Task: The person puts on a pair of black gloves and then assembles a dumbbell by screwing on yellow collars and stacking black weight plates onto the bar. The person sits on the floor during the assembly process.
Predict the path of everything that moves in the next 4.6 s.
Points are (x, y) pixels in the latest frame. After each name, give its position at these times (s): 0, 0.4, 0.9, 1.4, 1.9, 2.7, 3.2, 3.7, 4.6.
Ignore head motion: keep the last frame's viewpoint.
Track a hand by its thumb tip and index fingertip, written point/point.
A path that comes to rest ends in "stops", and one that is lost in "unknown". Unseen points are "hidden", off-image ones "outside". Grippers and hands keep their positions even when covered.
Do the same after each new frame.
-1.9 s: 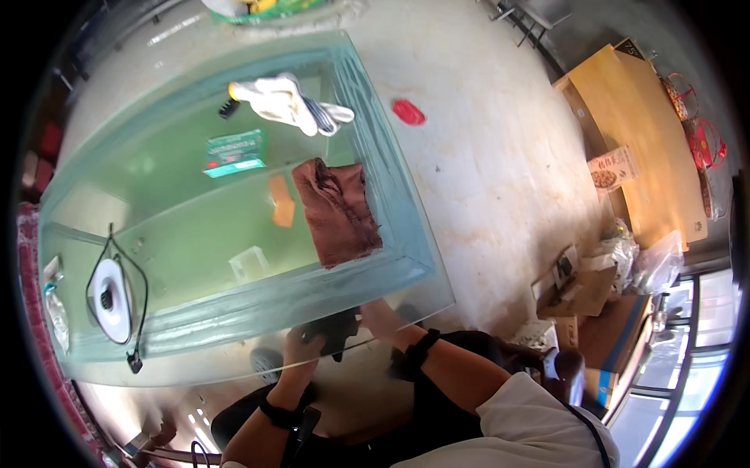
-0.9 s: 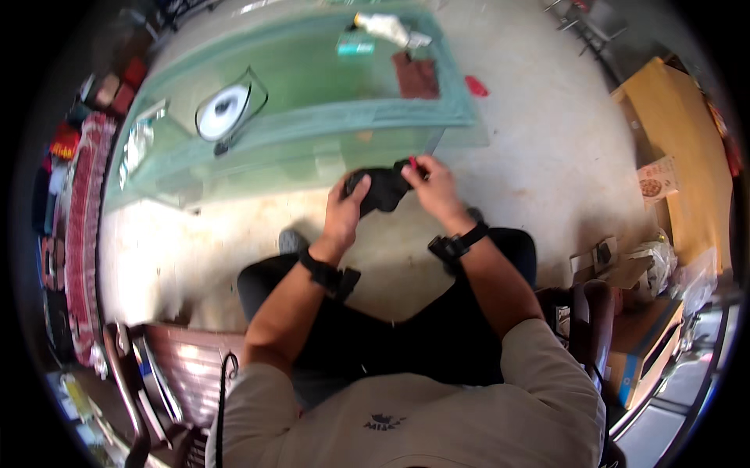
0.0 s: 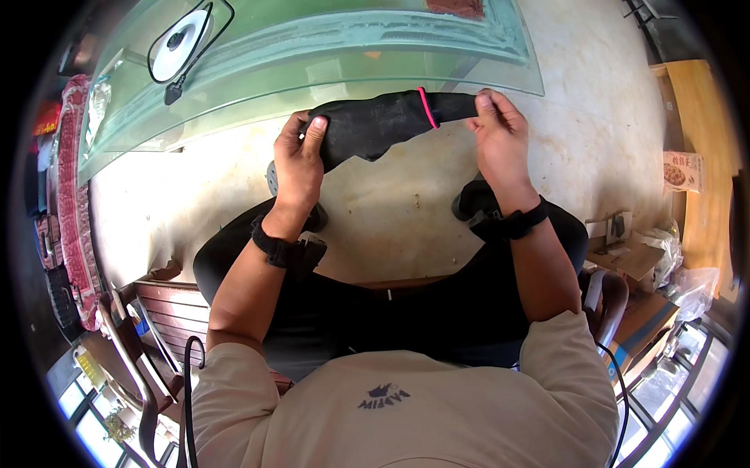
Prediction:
black glove with pink cuff: (369, 124) (351, 130) (287, 50) (262, 53) stops
black rubber-coated glove: (455, 106) (484, 105) (485, 131) (433, 168) (408, 163) (371, 130) (368, 137) (376, 140) (392, 142)
left hand: (322, 116)/(324, 119) (310, 118)/(311, 125) (247, 69)/(264, 61) (317, 99)/(321, 91) (405, 176)/(399, 173) (366, 117)/(360, 120) (351, 114)/(354, 105) (374, 134)/(366, 125) (385, 140)/(382, 125)
right hand: (483, 93)/(474, 93) (558, 106)/(546, 102) (543, 98)/(531, 93) (477, 103)/(468, 100) (451, 110)/(444, 109) (422, 127)/(417, 121) (400, 160)/(395, 156) (398, 156)/(404, 155) (407, 141)/(417, 137)

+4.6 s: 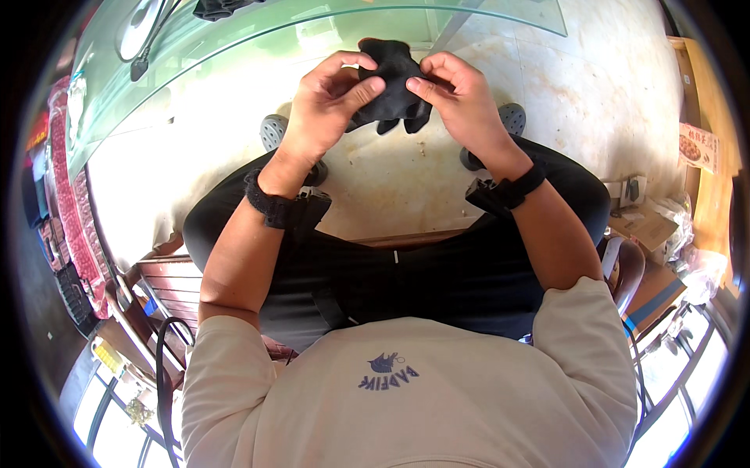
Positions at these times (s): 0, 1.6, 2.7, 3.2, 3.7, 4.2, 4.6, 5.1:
black glove with pink cuff: (223, 7) (223, 7) (268, 24) (363, 89) (381, 86) (397, 68) (371, 82) (391, 98)
black rubber-coated glove: (389, 84) outside outside outside outside hidden hidden hidden
left hand: (380, 82)/(376, 66) (292, 21)/(309, 23) (277, 47)/(210, 16) (369, 105)/(352, 72) (383, 93)/(369, 56) (366, 87)/(360, 90) (362, 83)/(359, 77) (376, 93)/(368, 91)
right hand: (407, 82)/(418, 78) outside (332, 16)/(338, 13) (387, 78)/(389, 72) (402, 88)/(405, 79) (402, 87)/(404, 79) (394, 94)/(380, 80) (388, 105)/(382, 92)

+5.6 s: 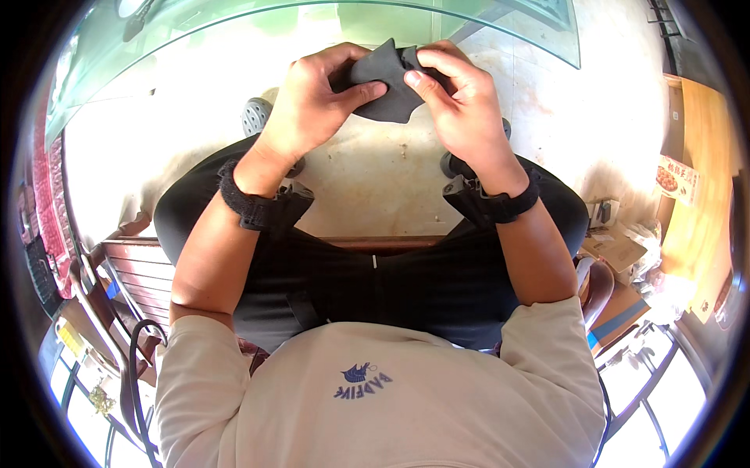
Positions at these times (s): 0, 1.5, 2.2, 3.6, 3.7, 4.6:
black glove with pink cuff: (387, 84) (382, 104) (411, 71) (366, 70) (360, 71) outside
left hand: (383, 83)/(375, 67) (366, 105)/(348, 88) (342, 69)/(360, 59) (306, 54)/(329, 32) (304, 52)/(328, 29) outside
right hand: (410, 76)/(411, 61) (380, 120)/(391, 105) (443, 63)/(432, 49) (406, 77)/(411, 73) (403, 79)/(405, 77) outside

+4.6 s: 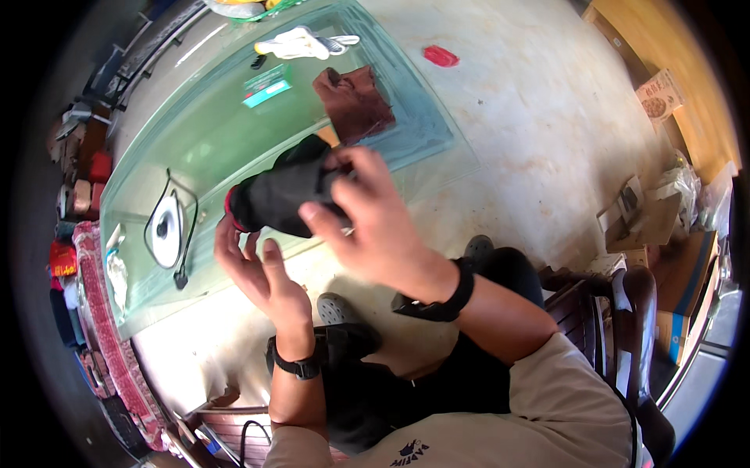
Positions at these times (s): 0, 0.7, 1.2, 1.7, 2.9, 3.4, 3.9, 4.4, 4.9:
black glove with pink cuff: (285, 199) (298, 214) (241, 149) (273, 148) (279, 56) (282, 47) (282, 47) (282, 47) hidden
black rubber-coated glove: (302, 152) (302, 152) (335, 9) (337, 167) (303, 66) hidden hidden hidden hidden
small green box: (267, 87) (267, 87) (267, 87) (267, 87) (267, 87) (177, 170) (205, 89) hidden hidden
black keys: (258, 62) (258, 62) (258, 62) (258, 62) hidden hidden hidden (655, 16) outside
left hand: (265, 238)/(228, 216) (314, 241)/(284, 212) (294, 218)/(313, 162) (310, 146)/(260, 131) (273, 163)/(271, 145) (223, 210)/(208, 200) (255, 189)/(230, 178) outside unknown
right hand: (315, 210)/(328, 194) (323, 233)/(329, 220) (252, 348)/(222, 208) (467, 94)/(413, 66) (301, 48)/(290, 40) (290, 86)/(291, 86) (248, 29)/(241, 21) (647, 14)/(641, 19) outside

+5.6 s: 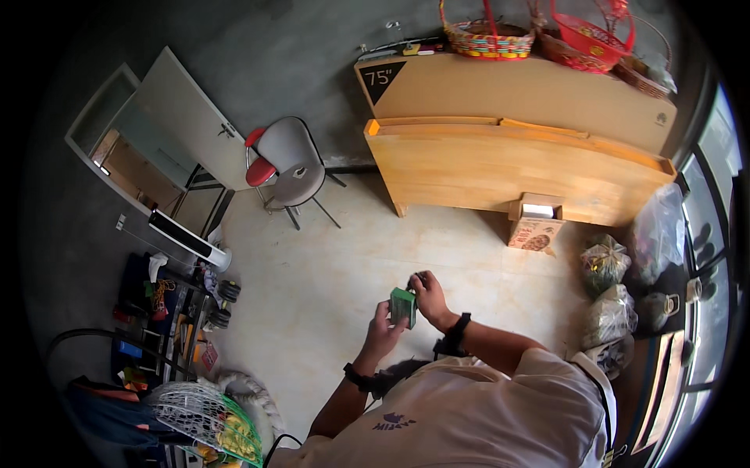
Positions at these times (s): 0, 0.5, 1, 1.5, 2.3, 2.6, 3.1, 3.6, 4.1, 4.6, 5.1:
small green box: (403, 307) (379, 171) (410, 46) (428, 33) (428, 34) (431, 37) (431, 37) hidden hidden hidden hidden
black keys: (416, 282) (404, 164) (426, 67) (439, 56) (449, 59) (447, 61) hidden hidden hidden hidden hidden
left hand: (406, 319)/(395, 309) (378, 186)/(375, 171) (413, 59)/(404, 52) (420, 53)/(420, 43) (423, 56)/(424, 49) (423, 57)/(424, 49) (429, 56)/(434, 43) (421, 160)/(426, 163) (450, 297)/(453, 303) (481, 333)/(480, 331) outside
right hand: (412, 276)/(413, 280) (409, 156)/(406, 162) (428, 66)/(427, 67) (438, 54)/(440, 57) (451, 62)/(455, 59) (450, 64)/(455, 60) (466, 100)/(471, 93) (361, 321)/(362, 324) (331, 350)/(330, 347) (340, 395)/(339, 391) outside

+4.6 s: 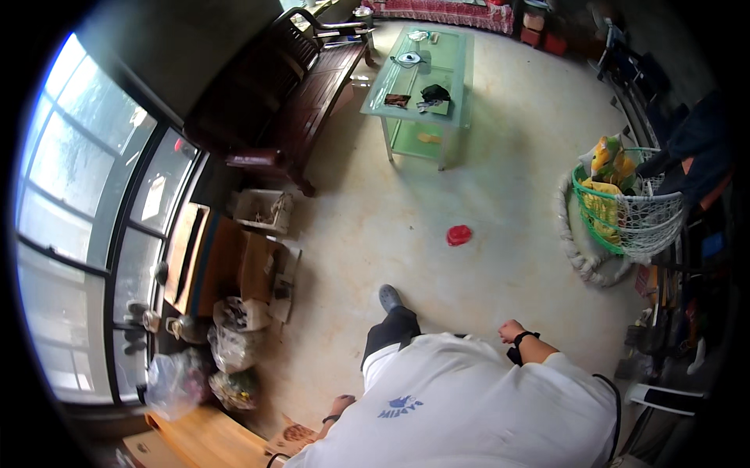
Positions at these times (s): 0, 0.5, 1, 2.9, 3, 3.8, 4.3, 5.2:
brown cloth: (397, 101) (397, 101) (397, 101) (402, 65) (404, 66) (381, 57) (403, 28) (366, 52)
white and blue plastic bag: (417, 35) (417, 35) (417, 35) (417, 35) (417, 35) (417, 35) (420, 35) (415, 61)
left hand: (351, 399)/(353, 398) (295, 229)/(298, 230) (288, 210)/(289, 214) (321, 48)/(322, 50) (328, 44)/(329, 46) (404, 54)/(403, 58) (409, 44)/(415, 47) (406, 62)/(412, 62)
right hand: (497, 333)/(499, 336) (438, 188)/(440, 190) (400, 124)/(399, 118) (397, 78)/(399, 83) (398, 79)/(400, 84) (375, 68)/(374, 72) (398, 39)/(401, 44) (359, 63)/(359, 70)

